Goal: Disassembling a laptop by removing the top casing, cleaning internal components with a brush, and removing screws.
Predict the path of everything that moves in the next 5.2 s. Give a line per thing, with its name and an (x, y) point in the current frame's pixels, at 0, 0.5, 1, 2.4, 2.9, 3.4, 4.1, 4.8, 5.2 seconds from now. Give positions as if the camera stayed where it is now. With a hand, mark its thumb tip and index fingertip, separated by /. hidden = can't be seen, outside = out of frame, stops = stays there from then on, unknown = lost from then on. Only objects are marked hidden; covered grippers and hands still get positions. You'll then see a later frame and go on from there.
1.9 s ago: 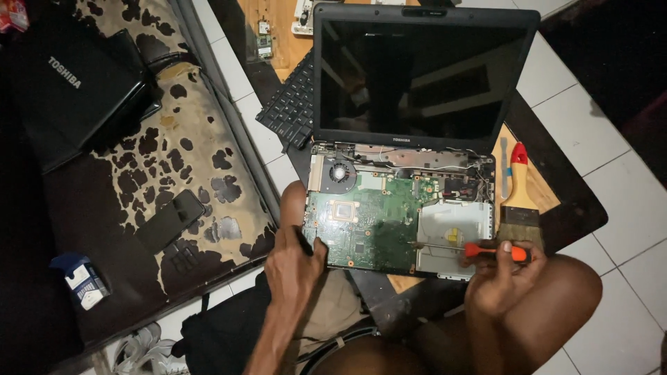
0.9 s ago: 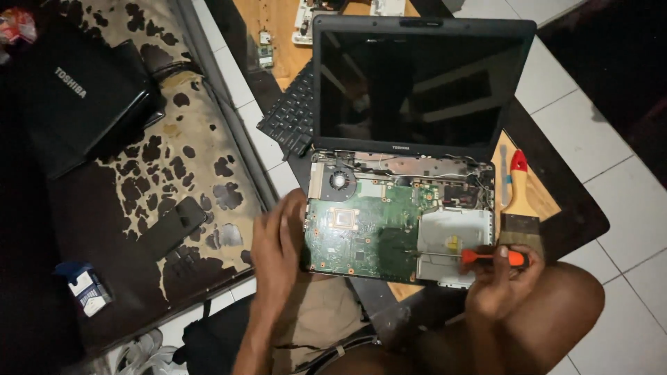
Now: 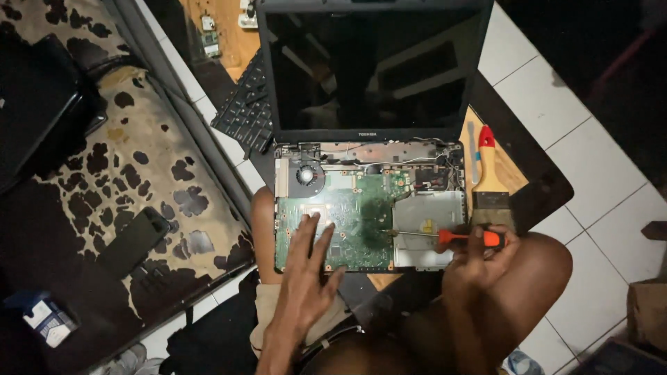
orange and black screwdriver: (455, 237) (458, 239) (455, 240) (488, 246) (507, 251) (463, 257) (352, 234) (325, 234) (321, 233)
thin metal pry tool: (473, 153) (473, 153) (473, 153) (473, 153) (473, 153) (473, 153) (473, 153) (481, 137) (486, 127)
left hand: (345, 260)/(330, 220) (276, 231)/(273, 210) (264, 250)/(266, 234) (287, 245)/(273, 220) (378, 253)/(376, 228) (428, 281)/(434, 261) (337, 264)/(328, 282) (312, 264)/(307, 283) (311, 264)/(311, 276)
right hand: (480, 229)/(490, 231) (481, 232)/(492, 234) (479, 233)/(491, 232) (511, 249)/(532, 245) (534, 243)/(557, 248) (489, 235)/(500, 226) (474, 156)/(476, 161) (482, 152)/(479, 163) (493, 144)/(491, 148)

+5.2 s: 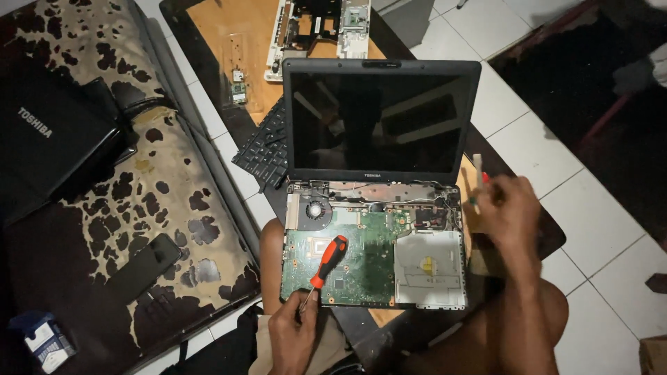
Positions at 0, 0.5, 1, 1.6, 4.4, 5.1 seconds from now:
orange and black screwdriver: (325, 267) (272, 254) (272, 252) (273, 255) (270, 259) (266, 257)
silver optical drive: (429, 268) (429, 268) (429, 268) (429, 268) (480, 270) (495, 280)
thin metal pry tool: (478, 175) hidden hidden hidden (533, 260) hidden
left hand: (314, 297)/(313, 309) (277, 285)/(276, 294) (275, 279)/(279, 280) (275, 282)/(280, 285) (277, 284)/(283, 298) (279, 283)/(280, 288)
right hand: (485, 190)/(484, 194) (442, 270)/(442, 277) (412, 325)/(414, 330) (426, 297)/(427, 297) (510, 280)/(515, 285) (534, 283)/(524, 286)

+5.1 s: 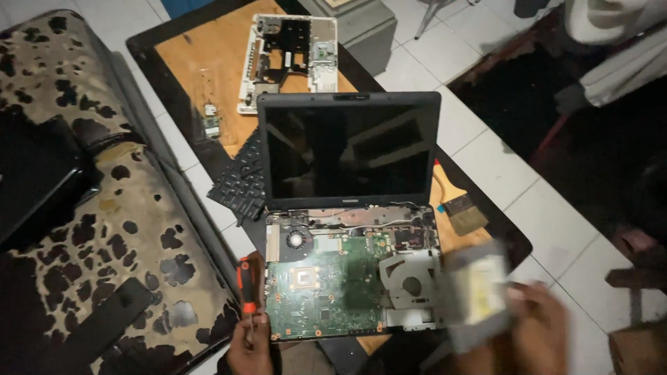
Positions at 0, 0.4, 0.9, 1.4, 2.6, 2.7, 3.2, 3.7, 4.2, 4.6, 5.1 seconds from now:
orange and black screwdriver: (248, 292) (260, 292) (335, 258) (327, 257) (323, 255) (323, 255) (323, 255) (320, 255) stops
paintbrush with red-tipped wooden handle: (451, 193) (451, 193) (451, 193) (451, 193) (467, 208) (447, 209) (445, 200) (453, 215) (437, 187) (446, 169) (344, 132)
silver optical drive: (475, 294) (376, 291) (369, 290) (366, 295) stops
thin metal pry tool: hidden hidden hidden (459, 247) (453, 262) stops
left hand: (263, 318)/(264, 324) (265, 321)/(266, 324) (339, 293)/(333, 284) (332, 291)/(332, 286) (328, 290)/(328, 287) (327, 290)/(327, 286) (327, 289)/(328, 287) (326, 290)/(324, 288) (326, 289)/(323, 287) (324, 292)/(325, 291) (327, 293)/(328, 288)
right hand: (511, 293)/(502, 297) (418, 281)/(411, 278) (408, 280)/(402, 279) (468, 258)/(462, 272) (463, 204)/(465, 199) (439, 218)/(440, 224) (438, 198)/(439, 203) (446, 212)/(439, 201) (428, 186)/(427, 194) (440, 158)/(436, 154) (337, 128)/(337, 115)

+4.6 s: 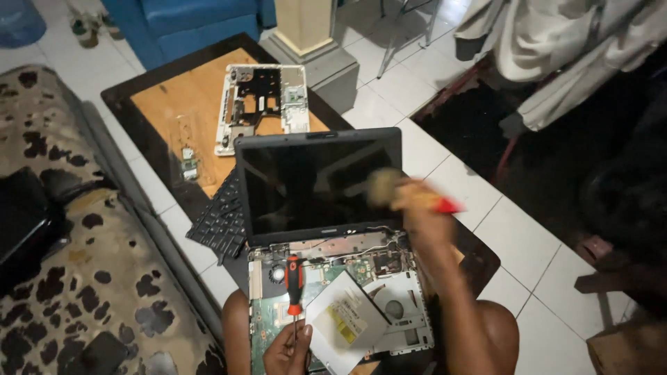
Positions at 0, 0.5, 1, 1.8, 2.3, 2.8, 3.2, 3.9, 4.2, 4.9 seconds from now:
orange and black screwdriver: (295, 291) (299, 290) (291, 288) (275, 293) (287, 291) (288, 291) (265, 301) (267, 305) (260, 307) (254, 306)
paintbrush with red-tipped wooden handle: (412, 196) (316, 168) (365, 319) (443, 331) (426, 333) (381, 329) (383, 322) (371, 338) (409, 340) (371, 368)
silver optical drive: (345, 322) (348, 321) (333, 316) (331, 323) (363, 316) (330, 331) (321, 333) (320, 334) (317, 330) (312, 326)
left hand: (309, 326)/(310, 324) (312, 326)/(313, 322) (303, 322)/(308, 322) (292, 327)/(299, 333) (295, 327)/(307, 323) (279, 330)/(298, 313) (296, 340)/(293, 308) (288, 329)/(300, 322) (283, 326)/(293, 311) (279, 327)/(283, 311)
right hand: (405, 187)/(402, 184) (310, 166)/(309, 154) (361, 323)/(355, 315) (428, 322)/(429, 326) (390, 326)/(405, 354) (374, 342)/(354, 325) (360, 306)/(372, 332) (348, 331)/(339, 321) (394, 317)/(385, 317) (346, 364)/(338, 350)

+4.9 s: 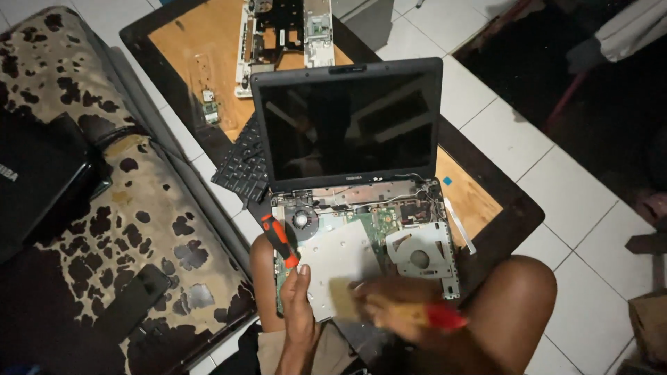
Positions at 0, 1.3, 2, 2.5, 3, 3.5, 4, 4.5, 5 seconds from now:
orange and black screwdriver: (282, 246) (271, 245) (270, 245) (270, 246) (261, 249) (265, 252) (265, 252) (277, 248) (141, 241)
paintbrush with red-tipped wooden handle: (396, 309) (423, 292) (465, 281) (477, 287) (413, 288) (467, 225) (420, 219) (404, 260) (400, 266)
silver optical drive: (339, 268) (325, 268) (327, 273) (327, 273) (309, 285) (317, 297) (319, 300) (332, 291) (219, 224)
left hand: (306, 266)/(310, 252) (290, 267)/(298, 248) (289, 269)/(296, 252) (288, 266)/(295, 249) (277, 274)/(290, 260) (285, 276)/(298, 263) (288, 275)/(299, 262) (299, 282)/(302, 267) (192, 239)/(194, 230)
right hand: (371, 304)/(363, 291) (398, 274)/(398, 281) (450, 270)/(446, 278) (466, 275)/(473, 268) (393, 288)/(388, 280) (453, 216)/(451, 204) (411, 214)/(409, 198) (381, 254)/(375, 247) (385, 253)/(375, 249)

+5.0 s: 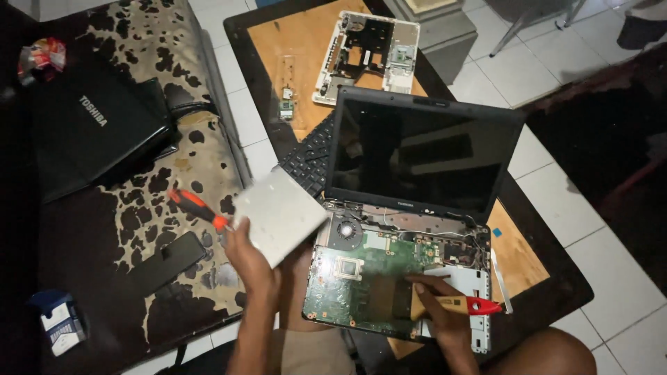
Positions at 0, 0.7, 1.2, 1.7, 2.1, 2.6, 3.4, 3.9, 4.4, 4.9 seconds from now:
orange and black screwdriver: (203, 211) (248, 137) (273, 120) (283, 118) (284, 123) (274, 186) (287, 270) stops
paintbrush with red-tipped wooden handle: (430, 303) (430, 301) (427, 300) (427, 300) (428, 302) (429, 304) (349, 278) (355, 249) (356, 283) (485, 296)
silver optical drive: (278, 216) (296, 150) (312, 139) stops
left hand: (247, 222)/(249, 214) (275, 154)/(276, 152) (298, 136)/(289, 143) (301, 137)/(297, 141) (293, 144)/(294, 141) (287, 216)/(295, 218) (302, 299)/(299, 304) (302, 299)/(302, 300) (303, 296)/(300, 302) (303, 293)/(302, 294)
right hand: (418, 286)/(408, 279) (420, 281)/(408, 278) (416, 281)/(405, 278) (415, 281)/(404, 278) (416, 282)/(404, 279) (418, 283)/(406, 280) (332, 277)/(328, 258) (342, 248)/(335, 238) (340, 276)/(334, 268) (469, 281)/(462, 276)

